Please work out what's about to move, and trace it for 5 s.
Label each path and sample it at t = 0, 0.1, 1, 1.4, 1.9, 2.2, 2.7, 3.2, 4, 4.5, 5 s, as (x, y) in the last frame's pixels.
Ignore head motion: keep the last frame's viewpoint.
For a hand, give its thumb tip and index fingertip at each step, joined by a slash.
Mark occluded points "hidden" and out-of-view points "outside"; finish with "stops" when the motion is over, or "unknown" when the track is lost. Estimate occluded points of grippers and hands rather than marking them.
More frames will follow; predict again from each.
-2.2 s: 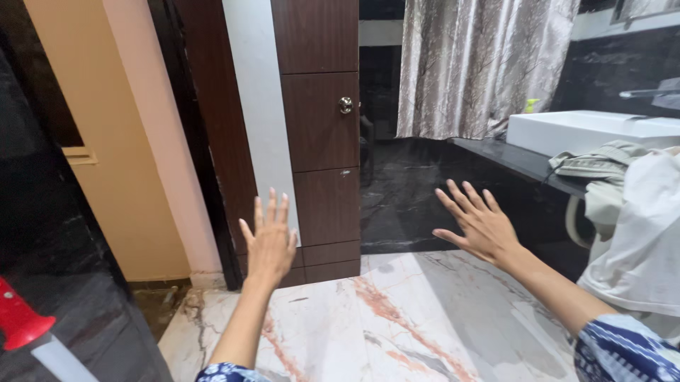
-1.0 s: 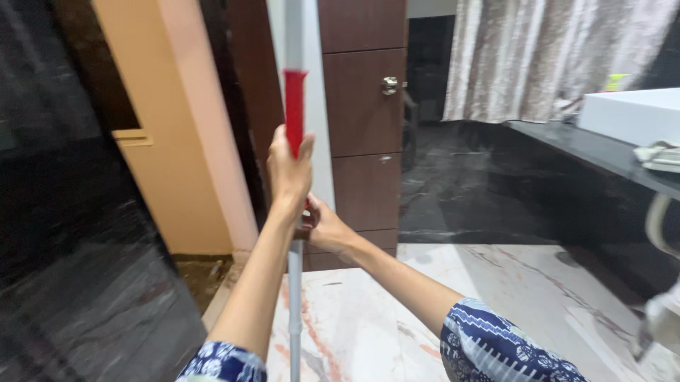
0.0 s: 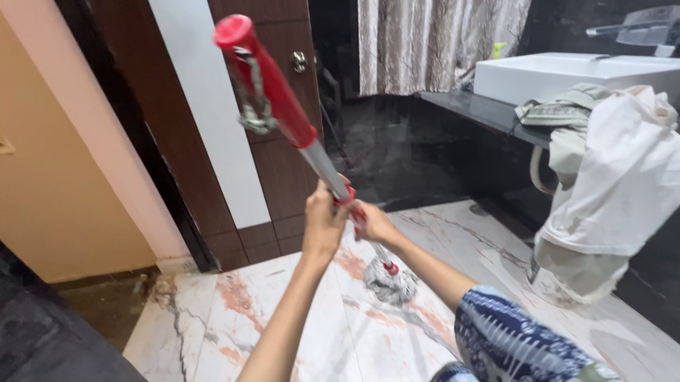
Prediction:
string mop with red and grey handle: (355, 212) (352, 217) (394, 190) (359, 232) (378, 232) (385, 236) (391, 224) (378, 243) (404, 248) (378, 245) (374, 260)
left hand: (355, 201)/(344, 184) (352, 204)/(341, 187) (369, 178)/(326, 145) (383, 239)/(370, 224) (392, 247)/(381, 218) (395, 259)/(382, 205) (394, 238)/(391, 201) (449, 230)/(443, 234) (453, 176)/(447, 181) (377, 152)/(383, 157) (338, 134)/(360, 144)
right hand: (355, 237)/(351, 214) (349, 218)/(335, 197) (375, 82)/(374, 109) (335, 213)/(343, 214) (371, 218)/(380, 236) (383, 225)/(390, 246) (382, 200)/(387, 224) (366, 240)/(380, 237) (378, 223)/(385, 221) (372, 251)/(379, 264) (367, 220)/(391, 255)

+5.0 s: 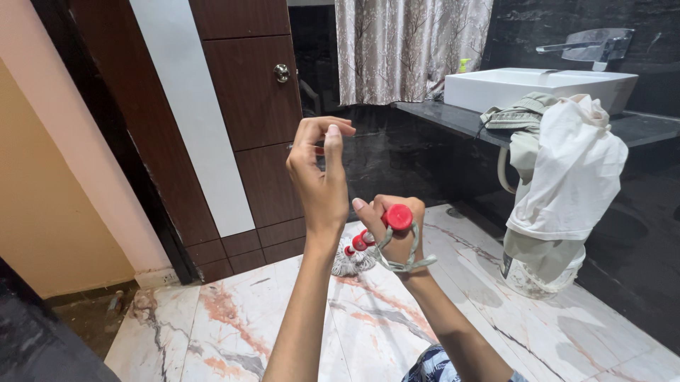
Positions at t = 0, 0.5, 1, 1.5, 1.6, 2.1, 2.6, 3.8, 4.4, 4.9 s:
string mop with red and grey handle: (363, 241) (362, 242) (360, 237) (361, 231) (355, 233) (381, 244) (366, 227) (375, 221) (394, 220) (407, 221)
left hand: (334, 124)/(350, 134) (325, 125)/(342, 135) (305, 139)/(323, 149) (327, 186)/(345, 195) (318, 187)/(346, 194) (403, 216)/(419, 227) (377, 222)/(369, 220) (405, 195)/(411, 180) (456, 199)/(454, 181) (376, 181)/(384, 176)
right hand: (357, 202)/(378, 232) (364, 255)/(383, 265) (361, 245)/(382, 250) (346, 237)/(365, 238) (345, 231)/(371, 234) (427, 195)/(437, 224) (377, 216)/(374, 220) (399, 191)/(389, 182) (478, 166)/(451, 183) (495, 157)/(495, 190)

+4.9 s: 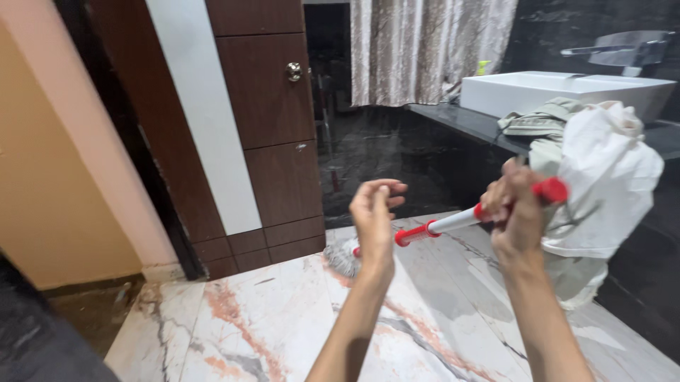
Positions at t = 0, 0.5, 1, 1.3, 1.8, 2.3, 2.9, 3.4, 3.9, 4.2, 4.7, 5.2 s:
string mop with red and grey handle: (416, 232) (412, 234) (434, 231) (474, 233) (421, 231) (494, 245) (421, 232) (488, 240) (425, 246) (431, 229) (486, 246) (416, 233)
left hand: (384, 186)/(393, 181) (367, 187)/(360, 181) (357, 182)/(355, 176) (355, 181)/(365, 174) (349, 188)/(361, 184) (334, 187)/(344, 182) (317, 188)/(327, 183) (318, 184)/(328, 178) (321, 186)/(331, 181) (317, 186)/(327, 181) (319, 183)/(328, 178) (316, 188)/(324, 183)
right hand: (520, 166)/(518, 203) (513, 184)/(512, 212) (561, 165)/(560, 200) outside/(676, 186) (507, 208)/(513, 230) outside (492, 218)/(498, 240) outside (503, 246)/(510, 260) (512, 205)/(523, 227) outside (488, 218)/(498, 241)

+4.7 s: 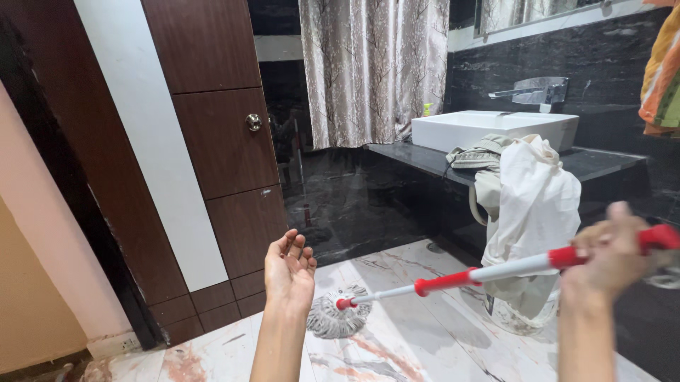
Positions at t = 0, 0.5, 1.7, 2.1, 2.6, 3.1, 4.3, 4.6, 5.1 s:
string mop with red and grey handle: (446, 281) (384, 275) (428, 261) (459, 266) (398, 270) (466, 274) (416, 275) (387, 275) (446, 283)
right hand: (612, 210)/(611, 242) (445, 253)/(458, 274) (530, 137)/(532, 154) (628, 105)/(626, 145) (467, 224)/(485, 240) (648, 152)/(649, 189) (519, 203)/(523, 229) (450, 239)/(463, 260) (610, 147)/(606, 182)

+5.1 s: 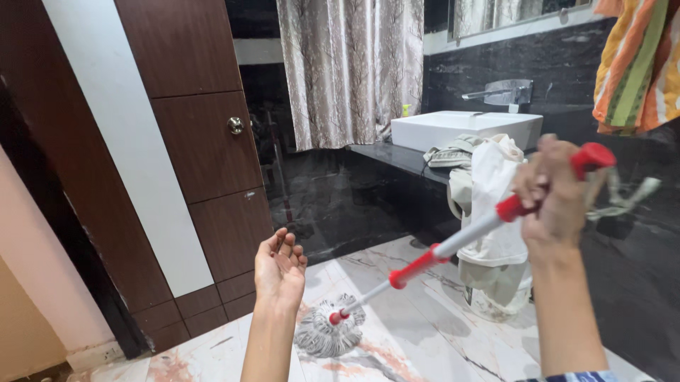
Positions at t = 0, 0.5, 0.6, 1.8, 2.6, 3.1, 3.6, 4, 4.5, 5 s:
string mop with red and grey handle: (418, 266) (380, 262) (372, 266) (365, 265) (400, 262) (366, 265) (399, 269) (358, 267) (389, 274) (378, 267)
right hand: (547, 143)/(546, 172) (450, 218)/(452, 233) (430, 236)/(440, 252) (408, 240)/(420, 256) (495, 188)/(494, 204) (410, 231)/(423, 249) (497, 182)/(499, 209) (392, 251)/(404, 266) (455, 189)/(466, 214) (430, 214)/(439, 236)

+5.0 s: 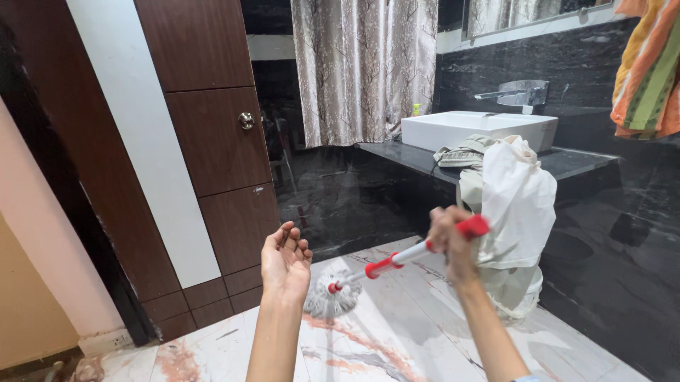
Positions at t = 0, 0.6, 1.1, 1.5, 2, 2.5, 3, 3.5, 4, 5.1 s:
string mop with red and grey handle: (382, 265) (352, 265) (305, 279) (253, 296) (303, 272) (270, 299) (308, 273) (298, 297) (302, 284) (317, 285)
left hand: (281, 231)/(290, 225) (349, 266)/(349, 234) (280, 217)/(275, 230) (97, 222)/(117, 240) (264, 235)/(263, 254) (115, 209)/(124, 237) (259, 233)/(257, 257) (194, 199)/(197, 236) (241, 219)/(242, 248) (258, 213)/(254, 243)
right hand: (437, 214)/(445, 237) (362, 249)/(374, 264) (402, 238)/(395, 185) (471, 182)/(438, 169) (470, 185)/(444, 177) (475, 191)/(451, 181) (480, 196)/(450, 190) (465, 213)/(452, 208) (467, 219)/(453, 213) (464, 216)/(445, 209)

